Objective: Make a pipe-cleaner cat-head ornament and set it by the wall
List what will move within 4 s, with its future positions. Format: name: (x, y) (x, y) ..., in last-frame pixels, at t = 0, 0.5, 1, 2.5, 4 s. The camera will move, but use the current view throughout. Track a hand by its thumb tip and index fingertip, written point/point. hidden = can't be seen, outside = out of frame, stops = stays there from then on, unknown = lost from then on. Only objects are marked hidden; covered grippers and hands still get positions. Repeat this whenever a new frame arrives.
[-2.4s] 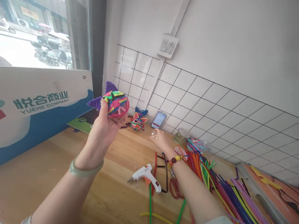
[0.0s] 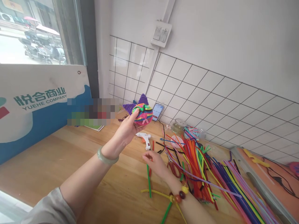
multicolored pipe-cleaner cat head with purple ears: (142, 114) (154, 125) (155, 126) (171, 158) (159, 141)
left hand: (139, 109)/(146, 111) (154, 124)/(155, 121) (156, 126)/(153, 121) (172, 160)/(176, 147) (160, 138)/(160, 130)

